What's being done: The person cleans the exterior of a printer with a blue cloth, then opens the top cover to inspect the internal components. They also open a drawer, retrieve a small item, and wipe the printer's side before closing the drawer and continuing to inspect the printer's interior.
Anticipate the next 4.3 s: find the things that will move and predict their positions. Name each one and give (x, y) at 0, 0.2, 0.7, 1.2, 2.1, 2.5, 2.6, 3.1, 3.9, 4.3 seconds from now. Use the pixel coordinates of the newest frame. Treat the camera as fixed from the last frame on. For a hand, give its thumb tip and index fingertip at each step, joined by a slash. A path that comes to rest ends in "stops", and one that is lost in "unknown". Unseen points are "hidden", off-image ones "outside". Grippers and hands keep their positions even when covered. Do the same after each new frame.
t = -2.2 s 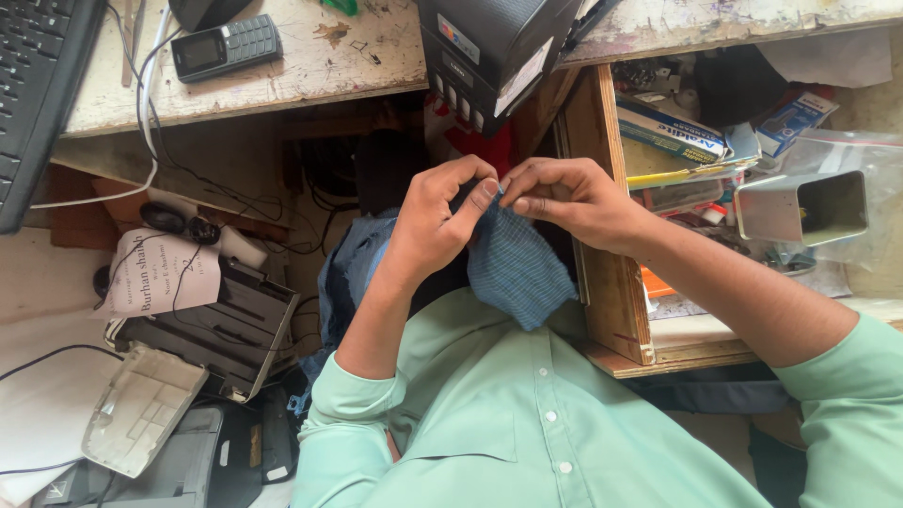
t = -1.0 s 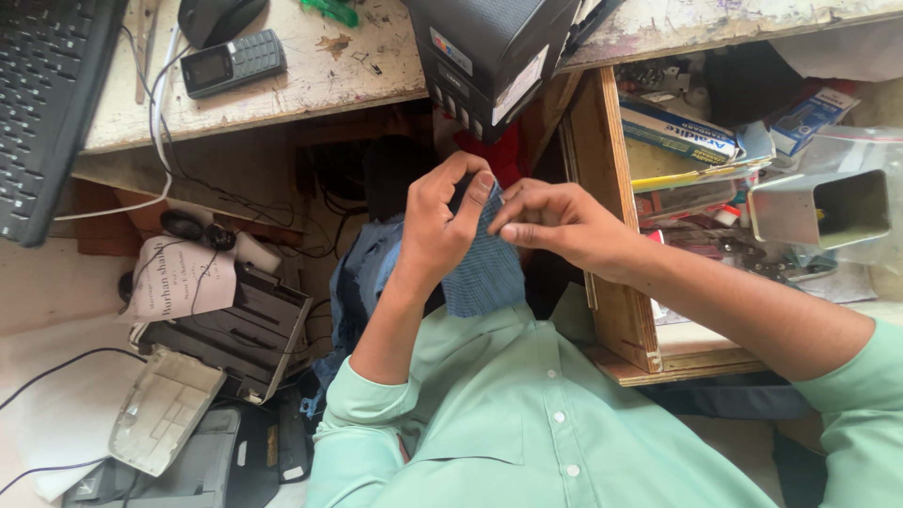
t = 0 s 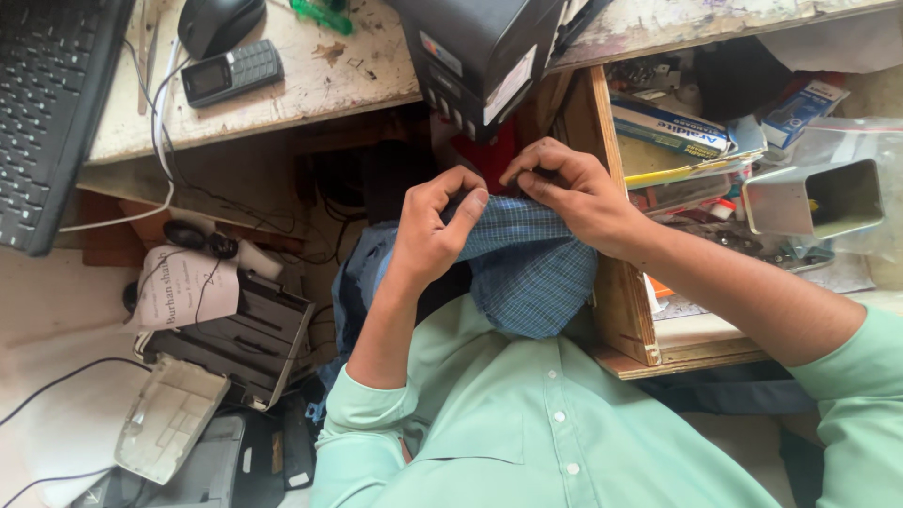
small blue checked cloth piece: (529, 265) (527, 267) (527, 270) (532, 266) (534, 278) (531, 276) (531, 275) (531, 275) (528, 268) (549, 231)
large blue checked cloth: (361, 279) (361, 282) (361, 281) (365, 281) (376, 278) (372, 279) (373, 279) (375, 278) (368, 283) (375, 293)
left hand: (483, 195)/(481, 199) (489, 209)/(483, 205) (486, 203)/(482, 201) (490, 199)/(484, 200) (499, 209)/(495, 203) (494, 208)/(489, 209) (492, 204)/(488, 205) (495, 199)/(490, 199) (486, 181)/(475, 179) (482, 156)/(473, 156)
right hand: (522, 184)/(508, 182) (522, 188)/(508, 186) (521, 198)/(508, 195) (528, 194)/(517, 191) (521, 184)/(511, 177) (523, 191)/(512, 186) (525, 189)/(515, 186) (528, 206)/(508, 203) (526, 191)/(513, 166) (555, 146)/(542, 116)

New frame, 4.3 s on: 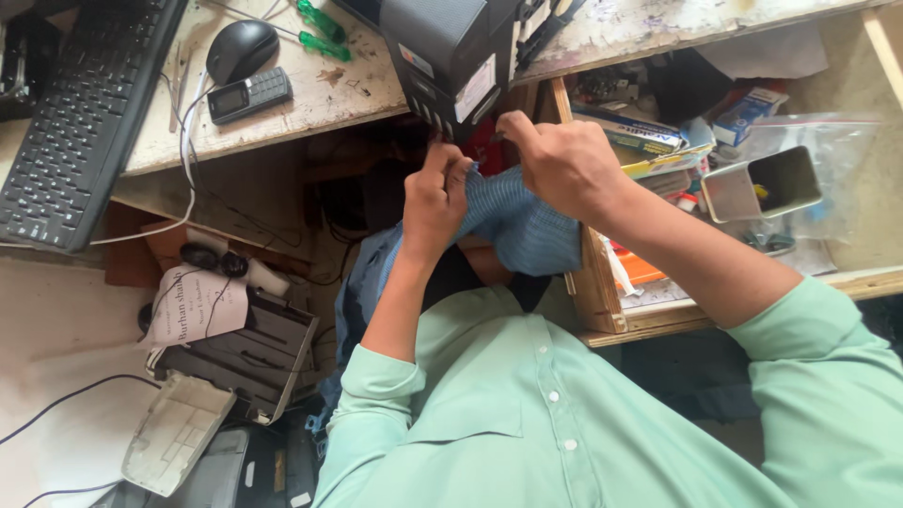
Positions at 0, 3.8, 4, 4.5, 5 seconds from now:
small blue checked cloth piece: (525, 223) (720, 174) (635, 185) (326, 201) (392, 203)
large blue checked cloth: (370, 279) (159, 422) stops
wooden desk drawer: (734, 186) (734, 186) (734, 186) (734, 186) (742, 127)
rectangular metal tin: (762, 185) (762, 185) (762, 185) (769, 171) (738, 61)
left hand: (462, 159)/(455, 160) (548, 248)/(508, 191) (595, 170)/(605, 154) (289, 172)/(288, 188) (372, 180)/(361, 191)
right hand: (525, 148)/(511, 121) (808, 102)/(825, 86) (697, 86)/(689, 80) (719, 206)/(721, 206) (704, 59)/(710, 54)

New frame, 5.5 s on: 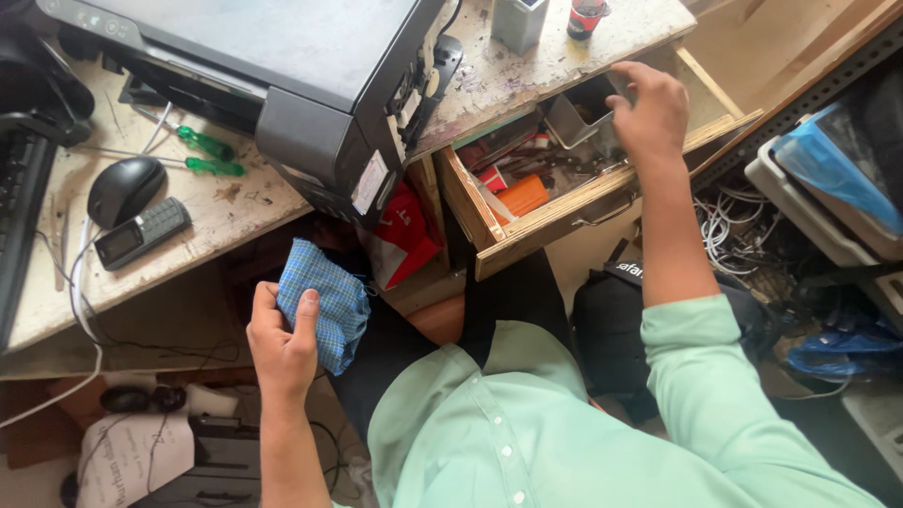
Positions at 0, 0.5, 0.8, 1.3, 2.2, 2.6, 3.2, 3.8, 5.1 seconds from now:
small blue checked cloth piece: (326, 302) (370, 288) (423, 272) (456, 241) (470, 146) (440, 145) (476, 122) (450, 110) (420, 103)
wooden desk drawer: (593, 158) (579, 150) (562, 123) (545, 128) stops
black inkjet printer: (303, 71) (303, 71) (303, 71) (303, 71) (295, 49) (266, 45) (252, 60) (264, 81) (268, 81)
left hand: (311, 291)/(300, 305) (358, 274)/(342, 280) (417, 264)/(398, 261) (456, 245)/(430, 232) (368, 170)/(286, 152) (331, 168)/(251, 143) (259, 211)/(204, 173) (277, 233)/(210, 192) (287, 239)/(194, 217)
right hand: (610, 96)/(617, 72) (574, 104)/(611, 64) (550, 69)/(591, 18) (498, 168)/(512, 117) (479, 160)/(468, 134) (422, 208)/(420, 146) (478, 150)/(460, 114) (402, 166)/(413, 105) (437, 97)/(433, 85)

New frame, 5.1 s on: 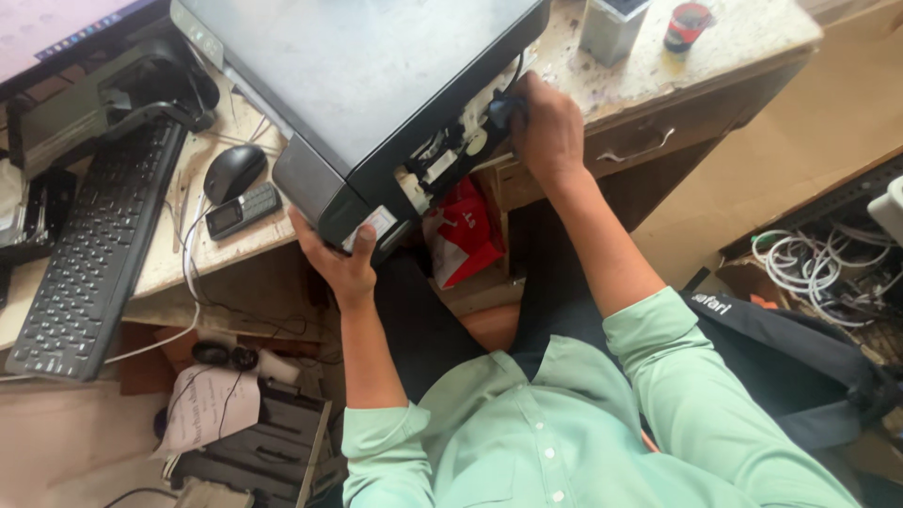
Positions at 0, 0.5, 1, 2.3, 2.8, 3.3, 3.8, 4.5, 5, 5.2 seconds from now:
small blue checked cloth piece: (505, 111) (525, 102) (517, 141) (534, 122) (531, 115) (542, 135) (557, 121) (534, 144) (524, 168) (571, 162)
black inkjet printer: (370, 85) (374, 110) (369, 112) (397, 106) (393, 102) (389, 97) (384, 114) (402, 84) (402, 76) (378, 73)
left hand: (367, 231)/(291, 202) (370, 230)/(315, 192) (369, 227)/(307, 188) (379, 224)/(315, 183) (378, 224)/(316, 181) (377, 223)/(322, 184) (371, 225)/(315, 187) (377, 222)/(317, 181) (377, 212)/(318, 179) (371, 224)/(323, 180)
right hand: (522, 106)/(520, 94) (495, 123)/(495, 99) (528, 170)/(495, 142) (509, 158)/(521, 104) (519, 135)/(506, 98) (558, 163)/(530, 118) (509, 151)/(495, 111) (490, 175)/(482, 143) (546, 167)/(520, 146) (597, 146)/(580, 115)

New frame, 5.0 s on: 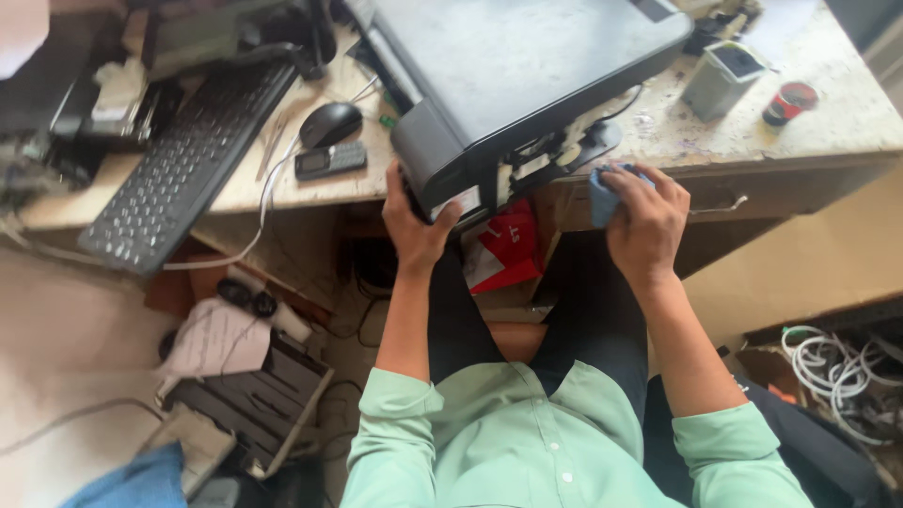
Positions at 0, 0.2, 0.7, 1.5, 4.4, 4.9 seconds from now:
small blue checked cloth piece: (607, 195) (666, 199) (778, 205) (768, 53) stops
black inkjet printer: (515, 82) (512, 67) (463, 75) (456, 86) (509, 94) (523, 73)
left hand: (464, 197)/(415, 153) (455, 206)/(417, 155) (352, 201)/(355, 165) (365, 238)/(348, 199) (403, 266)/(397, 233) (409, 242)/(395, 201)
right hand: (624, 201)/(607, 174) (678, 194)/(672, 161) (722, 219)/(731, 204) (779, 37)/(769, 15) unknown

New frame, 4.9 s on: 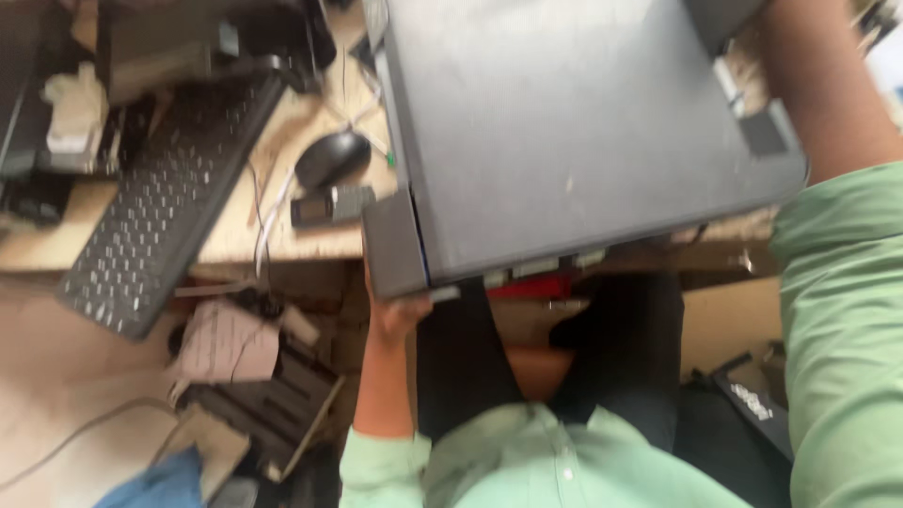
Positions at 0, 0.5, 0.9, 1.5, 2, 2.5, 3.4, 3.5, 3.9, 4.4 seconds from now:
black inkjet printer: (578, 127) (546, 195) (546, 195) (501, 125) (476, 119) (464, 135) (516, 120) (520, 116) (525, 112) (513, 119)
long green-handled screwdriver: hidden hidden (395, 133) (393, 128) (372, 112) (385, 82) (439, 21) (442, 27) (448, 24) (449, 32)
left hand: (425, 296)/(409, 242) (343, 211)/(355, 174) (345, 90)/(317, 86) (361, 37)/(359, 47) outside outside outside outside outside outside

